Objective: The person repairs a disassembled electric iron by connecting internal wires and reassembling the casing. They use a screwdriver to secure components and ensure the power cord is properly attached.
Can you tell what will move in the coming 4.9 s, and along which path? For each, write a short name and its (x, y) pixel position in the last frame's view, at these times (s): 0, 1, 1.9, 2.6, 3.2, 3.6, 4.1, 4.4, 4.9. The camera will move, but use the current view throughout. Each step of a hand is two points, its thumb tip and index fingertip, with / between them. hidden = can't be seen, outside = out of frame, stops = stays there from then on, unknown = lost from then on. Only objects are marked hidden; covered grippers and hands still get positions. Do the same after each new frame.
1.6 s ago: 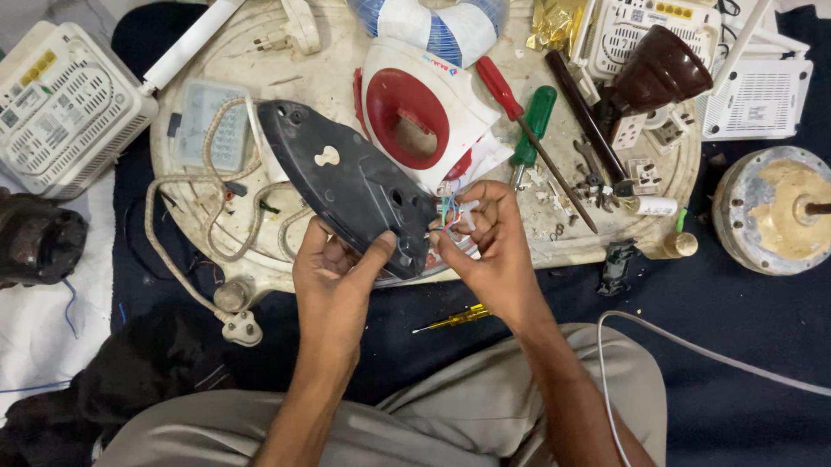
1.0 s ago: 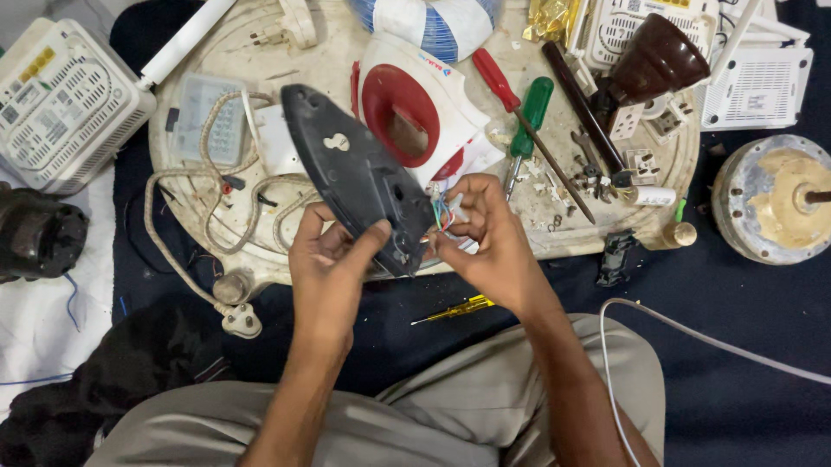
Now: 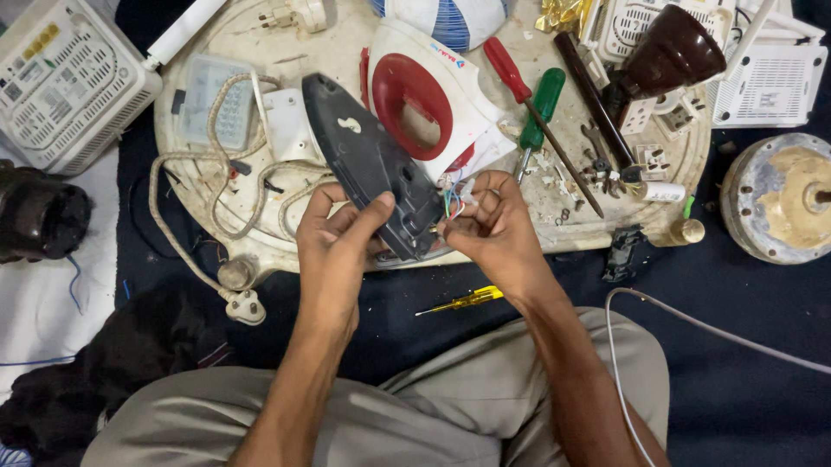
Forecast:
dark gray iron base cover: (370, 166) (367, 152) (347, 169) (396, 146) (366, 153) (365, 150) (360, 169) (358, 165) (365, 160)
bundle of colored wires with white connectors: (453, 202) (445, 211) (437, 204) (454, 192) (431, 191) (429, 196) (429, 196) (427, 187) (431, 190)
left hand: (386, 202)/(371, 193) (381, 195)/(365, 184) (361, 186)/(351, 186) (410, 218)/(395, 156) (406, 207)/(393, 205) (404, 208)/(394, 207) (396, 217)/(392, 211) (395, 209)/(389, 207) (397, 207)/(391, 202)
right hand: (449, 234)/(470, 191) (456, 224)/(464, 199) (442, 231)/(455, 176) (455, 190)/(466, 180) (453, 222)/(458, 202) (441, 230)/(446, 210) (445, 215)/(447, 206) (430, 221)/(449, 182) (423, 213)/(463, 164)

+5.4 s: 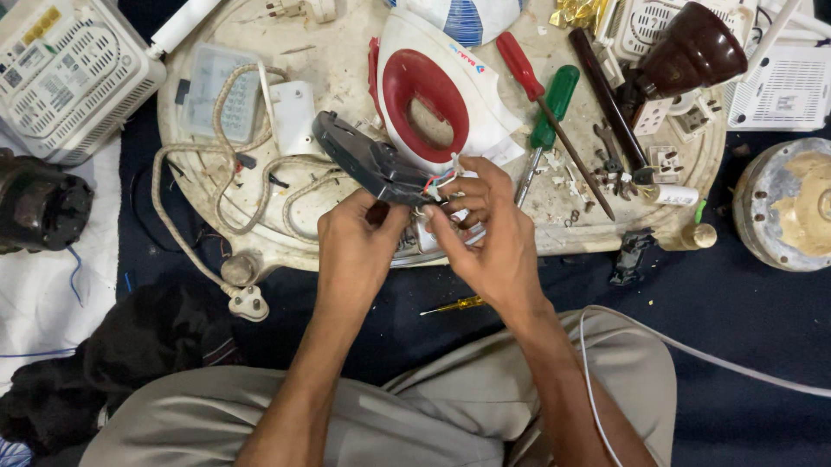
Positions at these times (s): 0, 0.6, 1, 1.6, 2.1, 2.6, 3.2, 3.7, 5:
dark gray iron base cover: (370, 158) (366, 161) (368, 161) (368, 164) (367, 164) (363, 165) (365, 164) (370, 162) (380, 144)
white and red iron housing: (441, 95) (441, 95) (441, 95) (436, 94) (441, 95) (431, 93) (425, 83) stops
right hand: (433, 214)/(469, 156) (459, 199)/(495, 152) (464, 197)/(492, 151) (485, 170)/(485, 139) (506, 169)/(507, 150) (499, 178)/(498, 147) (442, 211)/(463, 143) (429, 215)/(448, 156) (447, 195)/(463, 163)

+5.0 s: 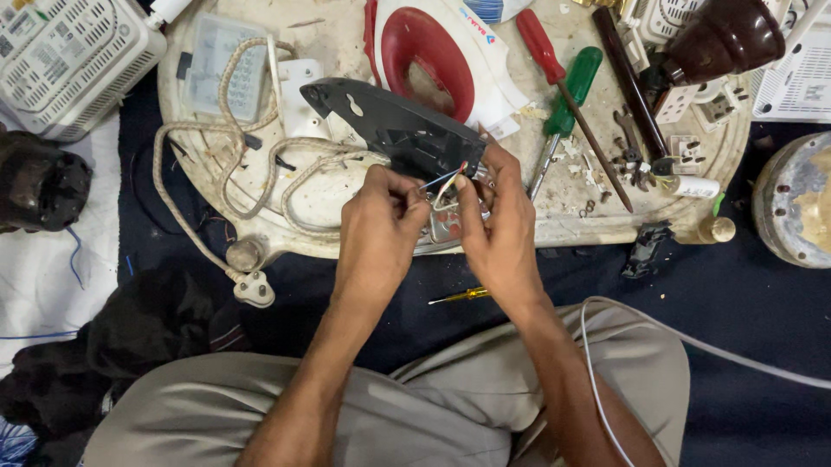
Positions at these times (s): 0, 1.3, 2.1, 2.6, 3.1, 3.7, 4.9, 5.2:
dark gray iron base cover: (392, 127) (392, 137) (409, 129) (406, 131) (404, 125) (401, 125) (385, 148) (382, 148)
bundle of colored wires with white connectors: (447, 185) (451, 192) (447, 192) (433, 198) (436, 188) (445, 180) (456, 166) (451, 168)
left hand: (422, 197)/(409, 191) (432, 203)/(429, 199) (429, 203)/(434, 186) (441, 200)/(425, 175) (445, 196)/(435, 168) (446, 187)/(437, 165) (453, 189)/(428, 193) (437, 189)/(376, 188)

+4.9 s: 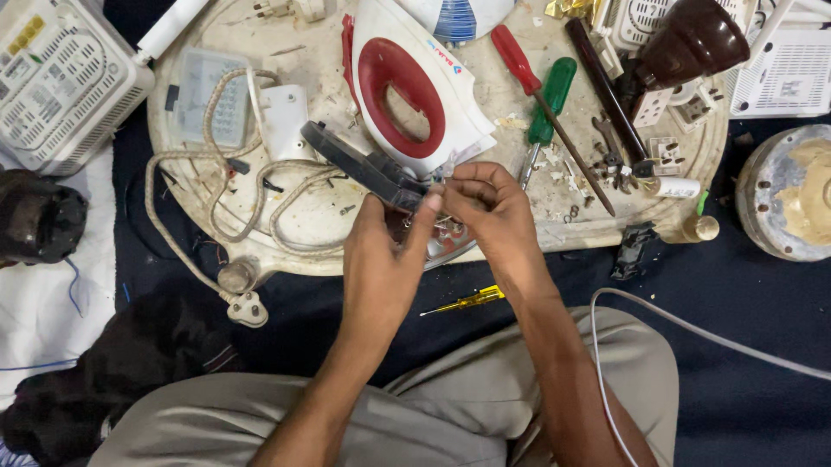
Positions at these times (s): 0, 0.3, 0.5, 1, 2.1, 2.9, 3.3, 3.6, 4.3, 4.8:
dark gray iron base cover: (366, 166) (362, 168) (338, 156) (351, 182) (343, 183) (331, 178) stops
bundle of colored wires with white connectors: (439, 179) (433, 182) (439, 180) (454, 175) (452, 188) (443, 186) (428, 179) (425, 184) (415, 196) (406, 194)
left hand: (433, 203)/(410, 208) (417, 204)/(358, 206) (419, 214)/(399, 175) (429, 242)/(419, 212) (435, 209)/(441, 179) (434, 199)/(433, 172) (425, 193)/(416, 171) (427, 199)/(417, 170) (427, 206)/(410, 182) (412, 205)/(399, 176)
right hand: (446, 191)/(456, 174) (433, 194)/(454, 166) (437, 201)/(452, 159) (457, 182)/(457, 159) (468, 179)/(451, 176) (445, 194)/(442, 181) (436, 197)/(431, 186) (433, 198)/(430, 184) (453, 178)/(486, 133) (452, 176)/(478, 121)

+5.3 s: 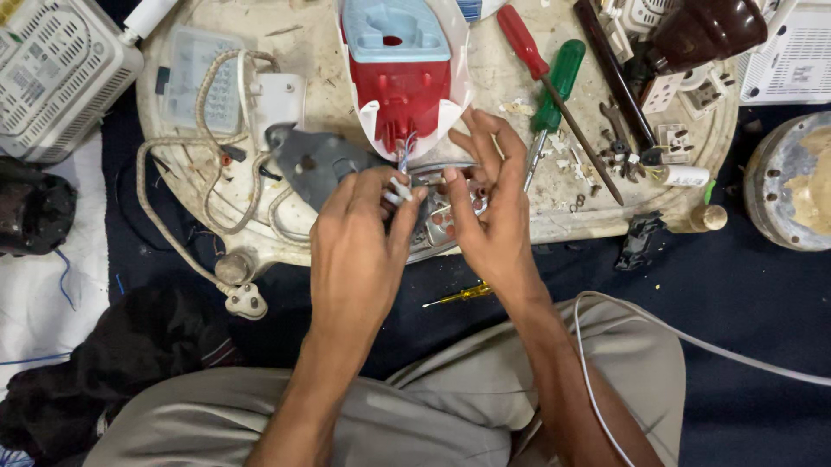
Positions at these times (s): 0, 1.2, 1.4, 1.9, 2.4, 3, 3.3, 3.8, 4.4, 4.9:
dark gray iron base cover: (319, 166) (282, 162) stops
white and red iron housing: (403, 67) (406, 74) (415, 71) (378, 85) (365, 104) (369, 100) (368, 96) (367, 100) stops
bundle of colored wires with white connectors: (400, 184) (407, 190) (420, 189) (412, 185) (395, 181) (410, 185) (412, 187) (418, 185) (410, 182) (409, 183)
left hand: (418, 195)/(398, 181) (426, 198)/(405, 179) (432, 210)/(416, 187) (420, 199)/(403, 167) (396, 186)/(375, 162) (415, 197)/(404, 164) (402, 182)/(391, 163) (404, 194)/(409, 164) (392, 178)/(392, 158) (394, 188)/(384, 166)
right hand: (451, 171)/(488, 113) (450, 170)/(452, 144) (439, 171)/(453, 121) (462, 161)/(467, 121) (433, 170)/(447, 127) (418, 205)/(418, 166) (412, 203)/(419, 165) (418, 199)/(422, 163) (411, 202)/(419, 168) (417, 194)/(417, 168)

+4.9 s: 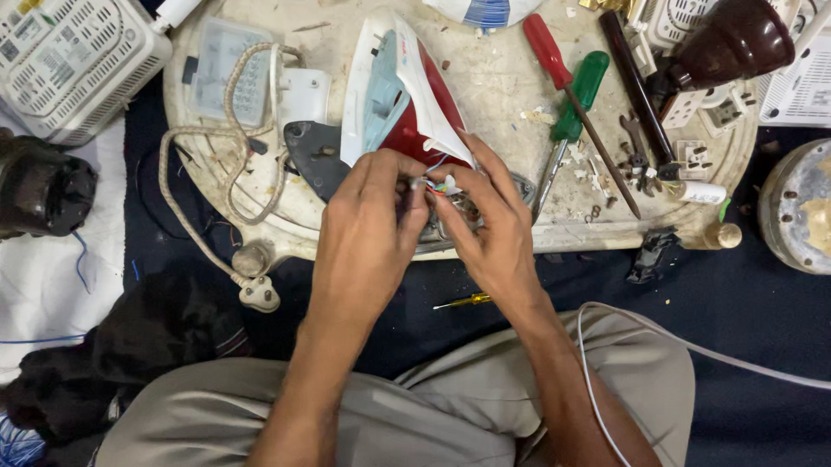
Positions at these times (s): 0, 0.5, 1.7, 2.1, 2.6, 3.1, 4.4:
white and red iron housing: (400, 99) (405, 101) (410, 84) (412, 88) (412, 88) (430, 52) (402, 80)
bundle of colored wires with white connectors: (434, 184) (441, 176) (464, 191) (466, 184) (464, 189) (475, 191) (461, 180)
left hand: (419, 188)/(411, 167) (396, 183)/(384, 142) (450, 172)/(455, 120) (435, 149)/(424, 135) (407, 129)/(394, 129) (387, 133)/(395, 122) (420, 171)/(381, 103)
right hand: (439, 196)/(441, 170) (439, 195)/(450, 169) (449, 201)/(467, 168) (457, 194)/(460, 178) (451, 198)/(453, 185) (468, 204)/(479, 184) (454, 191)/(461, 164)

